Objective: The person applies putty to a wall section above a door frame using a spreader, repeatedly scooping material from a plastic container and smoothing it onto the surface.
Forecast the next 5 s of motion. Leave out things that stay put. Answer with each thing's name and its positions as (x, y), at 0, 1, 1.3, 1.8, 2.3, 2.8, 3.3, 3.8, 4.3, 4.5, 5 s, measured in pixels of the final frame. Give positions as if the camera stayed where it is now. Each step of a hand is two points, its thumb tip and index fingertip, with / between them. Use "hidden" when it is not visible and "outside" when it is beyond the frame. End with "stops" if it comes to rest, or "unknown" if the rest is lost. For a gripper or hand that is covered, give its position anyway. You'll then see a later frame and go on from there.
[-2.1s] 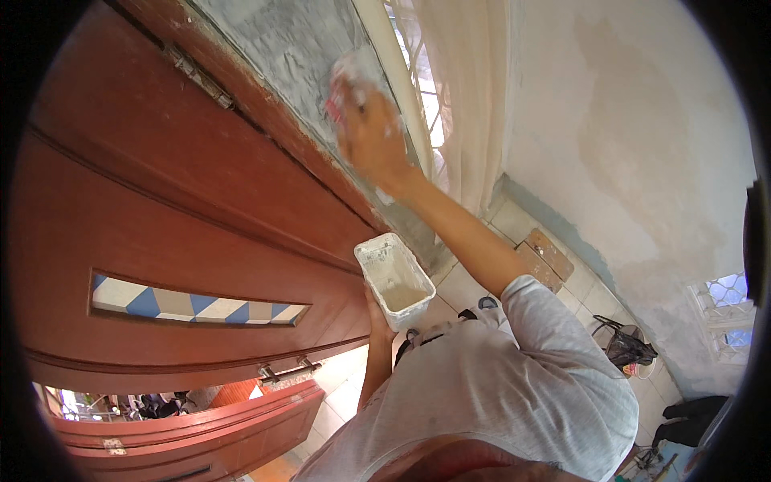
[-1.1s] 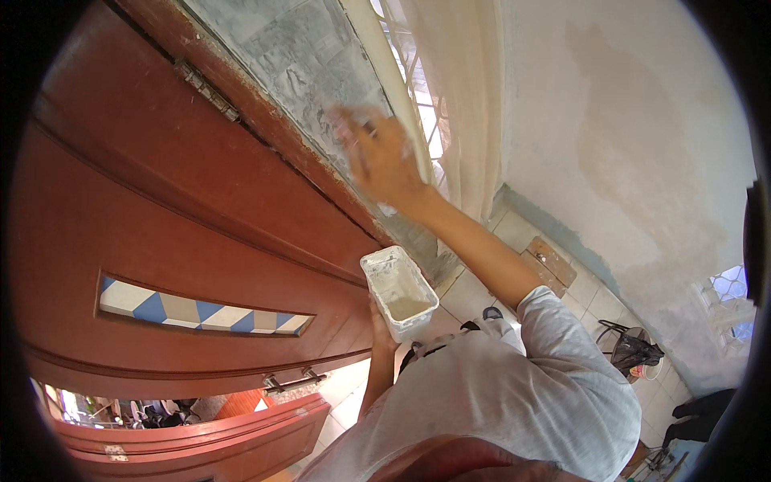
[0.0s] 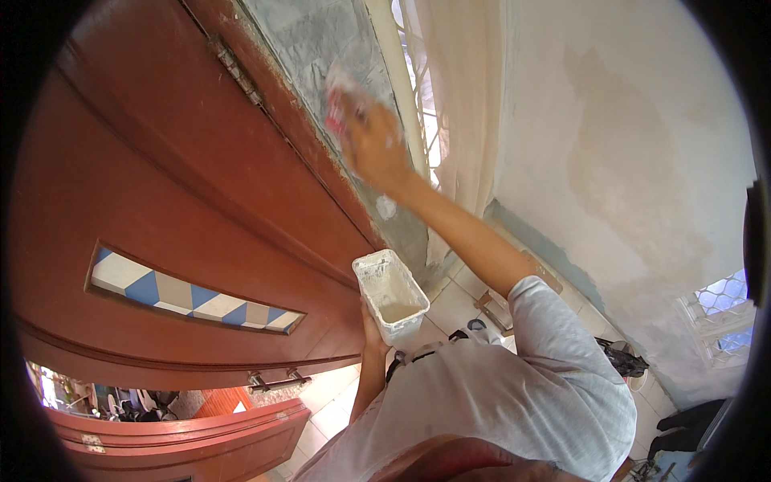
white plastic putty container: (390, 295) (410, 305) (409, 306) (405, 304) (389, 299) (382, 297) (384, 294) (388, 289) (404, 282) (412, 293) (412, 292)
red putty spreader: (346, 99) (415, 233) (409, 237) (400, 250) (449, 209) (372, 190) (399, 176) (390, 195) (367, 151) (401, 186) (364, 161)
left hand: (363, 298)/(383, 285) (363, 300)/(391, 287) (367, 302)/(390, 293) (372, 303)/(380, 296) (348, 308)/(363, 285) (344, 305)/(362, 283) (345, 302)/(366, 284) (350, 301)/(367, 280) (370, 301)/(383, 276) (382, 316)/(390, 290) (384, 315)/(393, 289)
right hand: (358, 118)/(349, 91) (417, 226)/(419, 230) (408, 236)/(414, 234) (409, 259)/(401, 248) (455, 205)/(453, 210) (378, 202)/(369, 172) (394, 196)/(385, 164) (405, 205)/(389, 185) (385, 176)/(363, 153) (411, 195)/(398, 179) (369, 163)/(372, 172)

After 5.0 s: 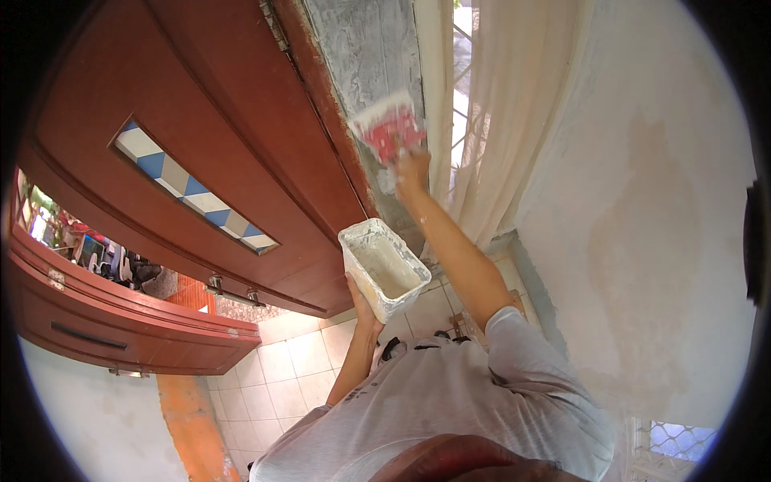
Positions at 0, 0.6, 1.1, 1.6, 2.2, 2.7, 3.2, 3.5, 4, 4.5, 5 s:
white plastic putty container: (383, 268) (378, 266) (367, 283) (389, 282) (380, 280) (394, 286) (397, 284) (403, 286) (392, 278) (364, 289) (334, 277)
red putty spreader: (389, 129) (395, 79) (417, 224) (440, 238) (395, 278) (389, 286) (397, 282) (396, 286) (409, 276) (432, 236) (430, 197)
left hand: (347, 274)/(369, 257) (343, 269)/(366, 255) (334, 288)/(354, 272) (348, 281)/(367, 267) (341, 284)/(365, 261) (345, 287)/(368, 265) (351, 277)/(379, 257) (354, 277)/(382, 261) (353, 269)/(381, 250) (327, 287)/(349, 270) (303, 273)/(329, 260)
right hand: (392, 133)/(393, 142) (402, 90)/(399, 91) (426, 237)/(424, 230) (452, 248)/(450, 239) (409, 295)/(407, 277) (409, 303)/(403, 283) (416, 303)/(409, 282) (412, 305)/(406, 287) (422, 286)/(427, 269) (439, 236)/(438, 230) (440, 198)/(436, 195)

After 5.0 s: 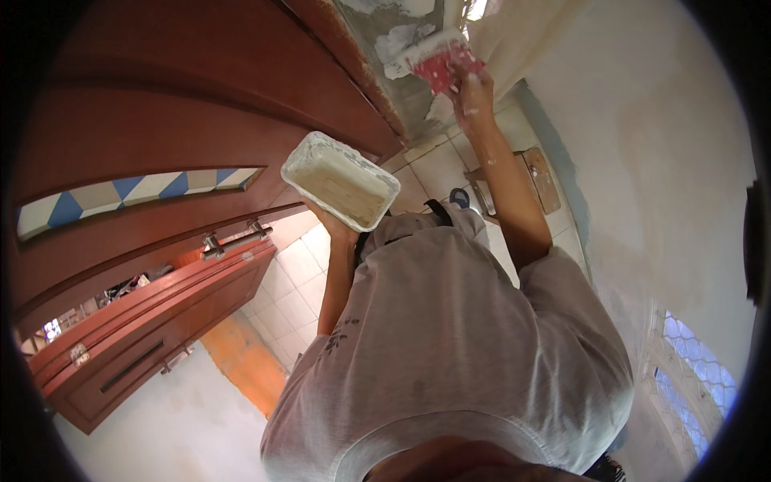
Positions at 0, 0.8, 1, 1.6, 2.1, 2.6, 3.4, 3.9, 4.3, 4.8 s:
white plastic putty container: (340, 182) (346, 169) (345, 171) (341, 176) (346, 169) (347, 168) (342, 162) (342, 163) (338, 163) (337, 167)
red putty spreader: (441, 61) (433, 85) (426, 41) (417, 78) (427, 72) (449, 68) (420, 46) (441, 78) outside outside
left hand: (302, 192)/(326, 163) (307, 176)/(336, 152) (306, 176)/(335, 149) (302, 184)/(330, 157) (305, 179)/(334, 150) (307, 176)/(332, 152) (302, 171)/(336, 144) (303, 173)/(333, 145) (301, 175)/(332, 147) (295, 177)/(324, 146)
right hand: (456, 63)/(448, 58) (442, 79)/(435, 77) (445, 34)/(433, 33) (421, 76)/(418, 69) (444, 57)/(431, 58) (460, 68)/(456, 63) (441, 34)/(427, 36) (455, 72)/(451, 70) outside outside

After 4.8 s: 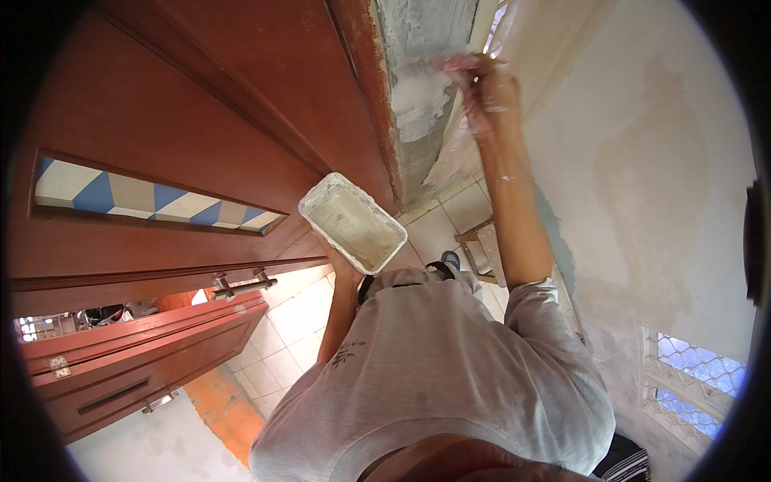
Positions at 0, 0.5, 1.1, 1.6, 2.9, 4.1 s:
red putty spreader: (448, 66) (429, 138) (440, 134) (414, 143) (446, 164) (438, 152)
right hand: (473, 57)/(462, 53) (444, 133)/(438, 131) (463, 133)/(452, 126) (424, 157)/(418, 148) (457, 160)/(453, 158) (453, 153)/(449, 151)

